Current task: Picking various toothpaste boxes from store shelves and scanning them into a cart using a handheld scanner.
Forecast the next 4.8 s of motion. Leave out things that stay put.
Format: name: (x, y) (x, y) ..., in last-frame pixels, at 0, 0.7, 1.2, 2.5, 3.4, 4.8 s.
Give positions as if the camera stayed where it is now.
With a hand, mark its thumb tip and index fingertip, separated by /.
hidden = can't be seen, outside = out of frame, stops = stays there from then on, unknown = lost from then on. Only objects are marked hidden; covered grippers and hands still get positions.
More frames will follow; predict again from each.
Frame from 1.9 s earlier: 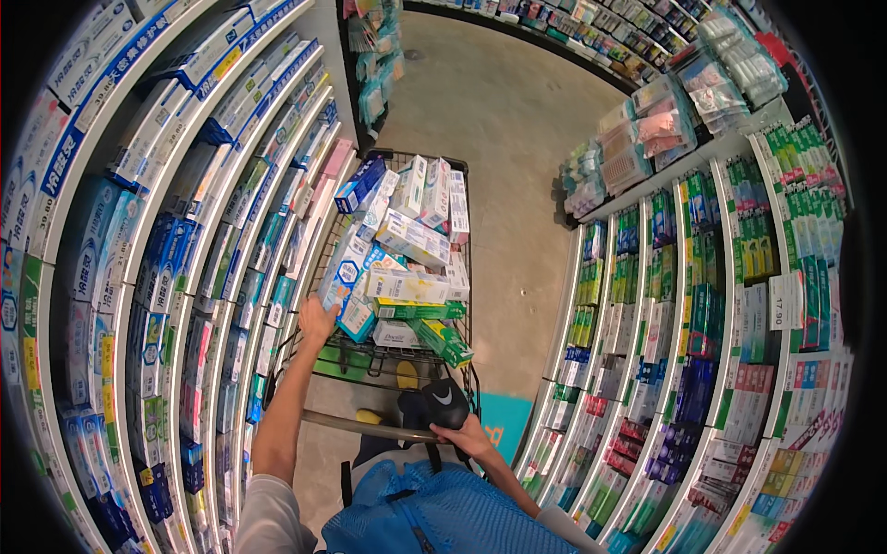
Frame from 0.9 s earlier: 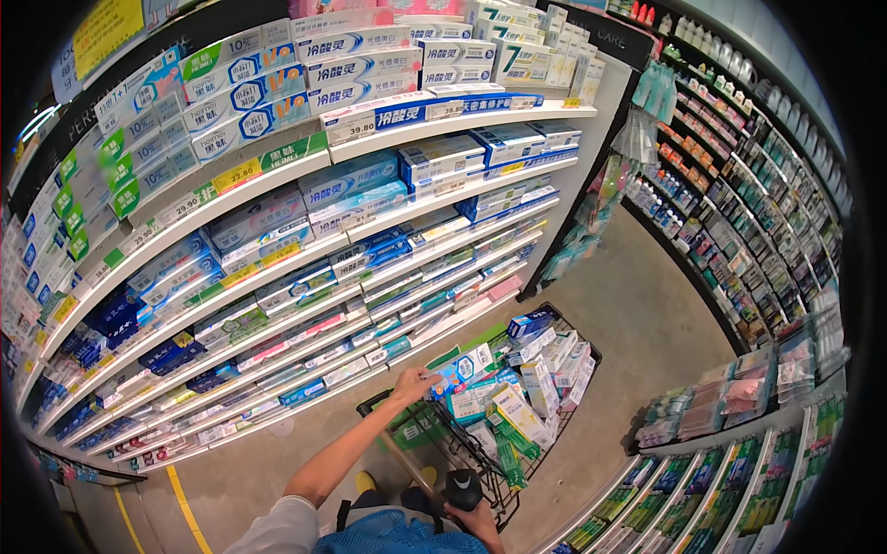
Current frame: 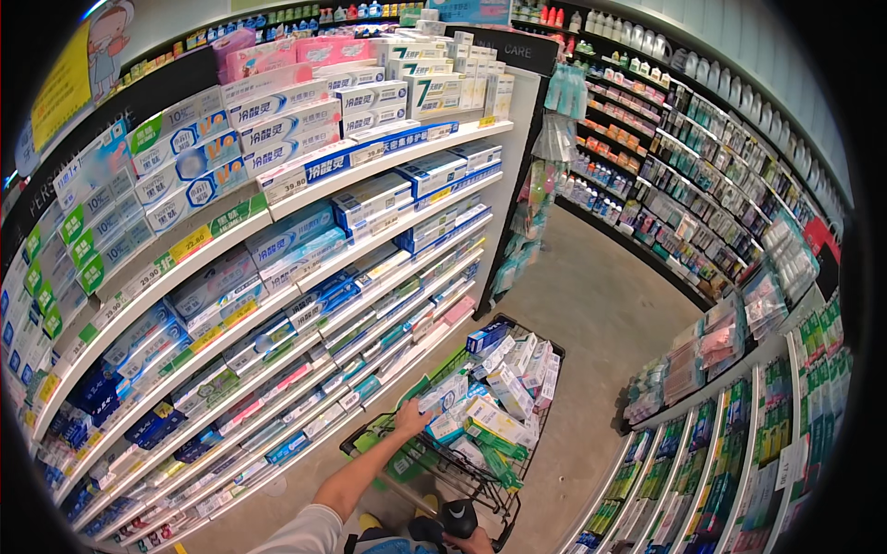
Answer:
black handheld barcode scanner: (459, 518) (471, 514) (467, 473) (428, 438) (427, 450) (437, 464)
wire shopping cart: (478, 420) (473, 418) (463, 425) (443, 434) (443, 434) (470, 425)
blue and white Heimei toothpaste box: (442, 397) (445, 393) (362, 402) (375, 505) (337, 471) (231, 277)
left hand: (431, 410)/(417, 405) (437, 406)/(423, 406) (304, 401)/(315, 402) (326, 495)/(340, 475) (330, 485)/(335, 475) (216, 286)/(210, 277)
right hand: (444, 533)/(450, 526) (460, 527)/(458, 526) (451, 493)/(451, 489) (418, 449)/(414, 444) (386, 484)/(406, 451) (417, 485)/(425, 483)

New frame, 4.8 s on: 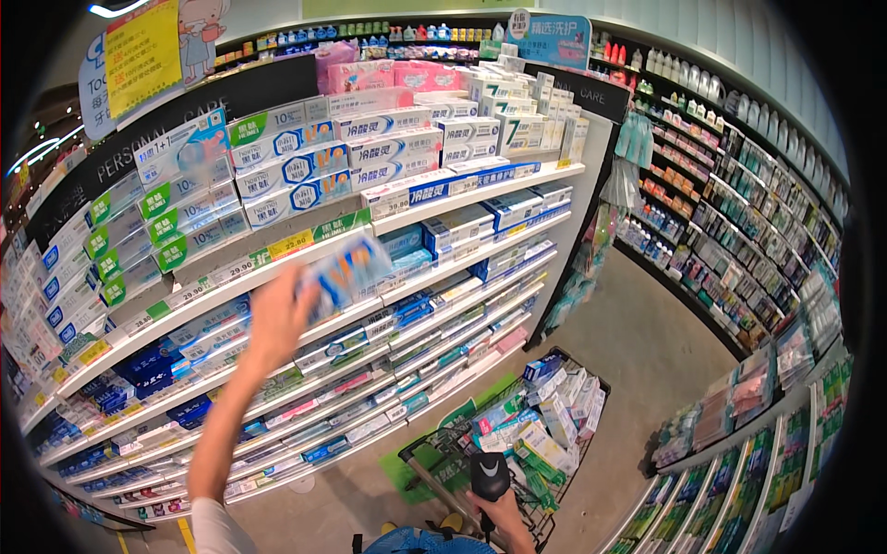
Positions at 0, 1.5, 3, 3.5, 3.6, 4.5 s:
black handheld barcode scanner: (489, 475) (508, 485) (508, 532) (503, 531) (502, 531) (519, 464)
wire shopping cart: (527, 440) (523, 436) (511, 453) (515, 447) (516, 448) (523, 441)
blue and white Heimei toothpaste box: (330, 283) (306, 219) hidden hidden hidden (305, 221)
blue and white Heimei toothpaste box: (549, 386) (549, 386) (549, 386) (547, 377) (549, 378) (474, 431)
left hand: (315, 289)/(305, 279) (303, 240)/(297, 210) (487, 423)/(491, 399) (518, 400)/(524, 380) (520, 399)/(523, 379) (422, 476)/(430, 455)
right hand: (468, 494)/(475, 492) (487, 502)/(494, 499) (493, 541)/(489, 545) (489, 541)/(486, 544) (488, 541)/(486, 544) (496, 473)/(494, 472)

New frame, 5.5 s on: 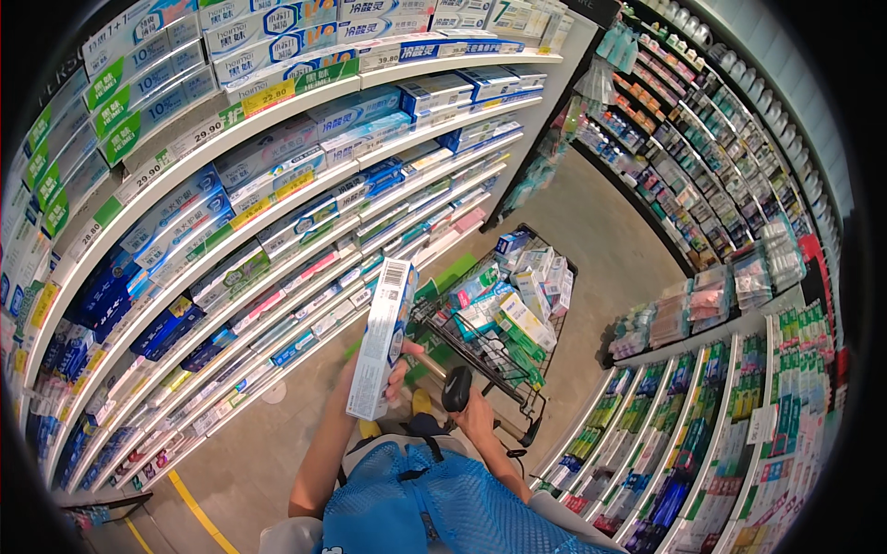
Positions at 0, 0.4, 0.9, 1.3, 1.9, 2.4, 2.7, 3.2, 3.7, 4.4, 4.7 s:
black handheld barcode scanner: (457, 389) (466, 378) (473, 358) (473, 339) (485, 328) (474, 357) (488, 362) (494, 364) (522, 382) (510, 398) (516, 403)
wire shopping cart: (499, 321) (503, 319) (508, 303) (536, 290) (536, 290) (528, 293) (527, 293) (522, 286) (519, 278) (540, 292) (532, 291)
blue and white Heimei toothpaste box: (381, 338) (385, 319) (382, 311) (376, 312) (366, 263) (279, 34) (283, 50) (295, 47) stops
left hand: (370, 334)/(420, 352) (369, 312)/(412, 336) (363, 296)/(395, 328) (360, 293)/(361, 312) (346, 273)/(323, 268) (263, 49)/(257, 33) (272, 55)/(272, 31) (312, 134)/(304, 97) (465, 353)/(459, 337) (475, 310)/(470, 301) (512, 318)/(509, 304)
right hand: (450, 409)/(464, 393) (459, 395)/(475, 382) (468, 377)/(480, 366) (478, 378)/(469, 351) (471, 351)/(477, 353) (463, 376)/(467, 373) (475, 377)/(487, 357) (479, 381)/(483, 379) (504, 387)/(520, 388) (499, 406)/(510, 403) (500, 412)/(513, 410)

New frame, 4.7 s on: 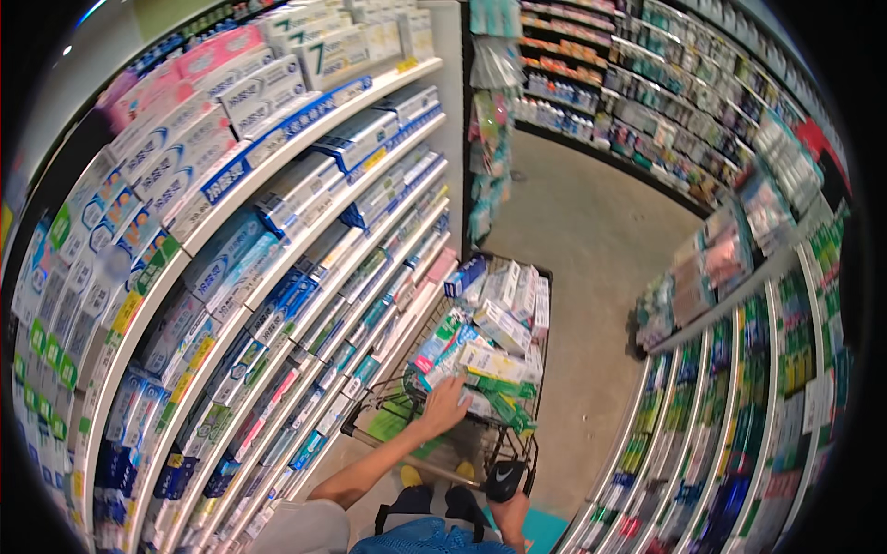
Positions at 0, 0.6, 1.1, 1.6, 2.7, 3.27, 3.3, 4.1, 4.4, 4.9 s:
black handheld barcode scanner: (504, 479) (503, 471) (525, 438) (532, 404) (564, 352) (575, 295) (580, 290) (540, 267) (556, 270) (563, 258)
wire shopping cart: (471, 371) (466, 360) (483, 334) (509, 304) (550, 248) (552, 226) (557, 225) (569, 217) (558, 217) (554, 219)
white and yellow toothpaste box: (492, 363) (492, 363) (492, 363) (492, 363) (554, 263) (517, 189) (515, 187) (529, 205) (484, 178) (394, 22)
left hand: (469, 396)/(463, 381) (425, 450)/(413, 450) (446, 409)/(435, 411) (456, 368)/(446, 372) (539, 267)/(527, 261) (498, 185)/(509, 187) (494, 183)/(506, 185) (527, 196)/(529, 201) (456, 172)/(451, 167) (377, 11)/(361, 6)
right hand: (486, 494)/(503, 486) (489, 485)/(500, 485) (506, 451)/(517, 451) (513, 413)/(527, 410) (545, 358)/(557, 360) (563, 307)/(562, 306) (564, 299)/(563, 297) (554, 289)/(542, 264) (547, 288)/(545, 286) (550, 275)/(553, 274)

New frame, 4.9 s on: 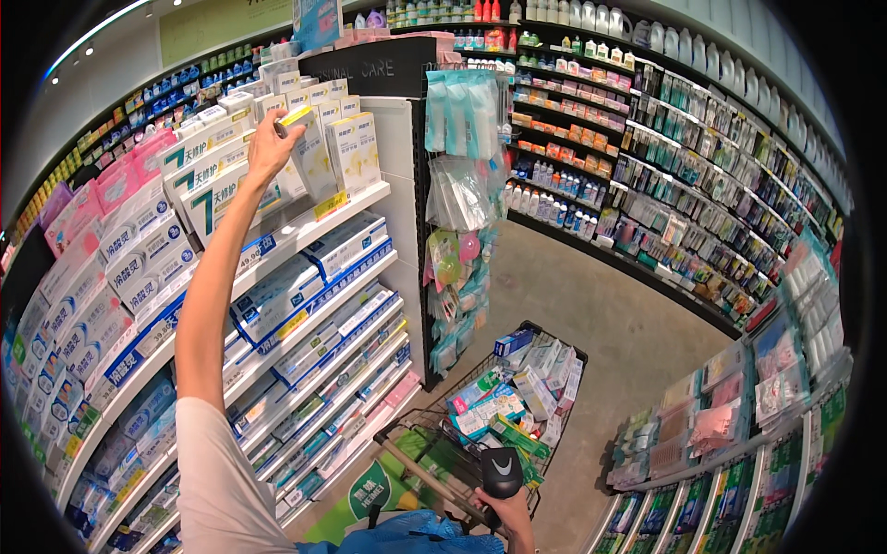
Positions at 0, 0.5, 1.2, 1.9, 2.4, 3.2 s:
black handheld barcode scanner: (500, 471) (495, 464) (476, 480) (550, 532) (552, 507) (525, 460)
wire shopping cart: (506, 415) (490, 408) (515, 407) (530, 414) (529, 409) (525, 399)
white and yellow toothpaste box: (309, 152) (322, 164) (305, 168) (323, 168) (340, 169) hidden
white and yellow toothpaste box: (535, 392) (535, 392) (535, 392) (539, 396) (531, 360) (472, 418)
left hand: (300, 127)/(286, 116) (323, 147)/(314, 130) (303, 166)/(289, 142) (517, 393)/(532, 379) (501, 361)/(508, 345) (424, 434)/(431, 410)
right hand: (478, 492)/(484, 487) (468, 480)/(478, 476) (450, 494)/(463, 488) (524, 536)/(529, 535) (526, 515)/(532, 514) (505, 479)/(503, 475)

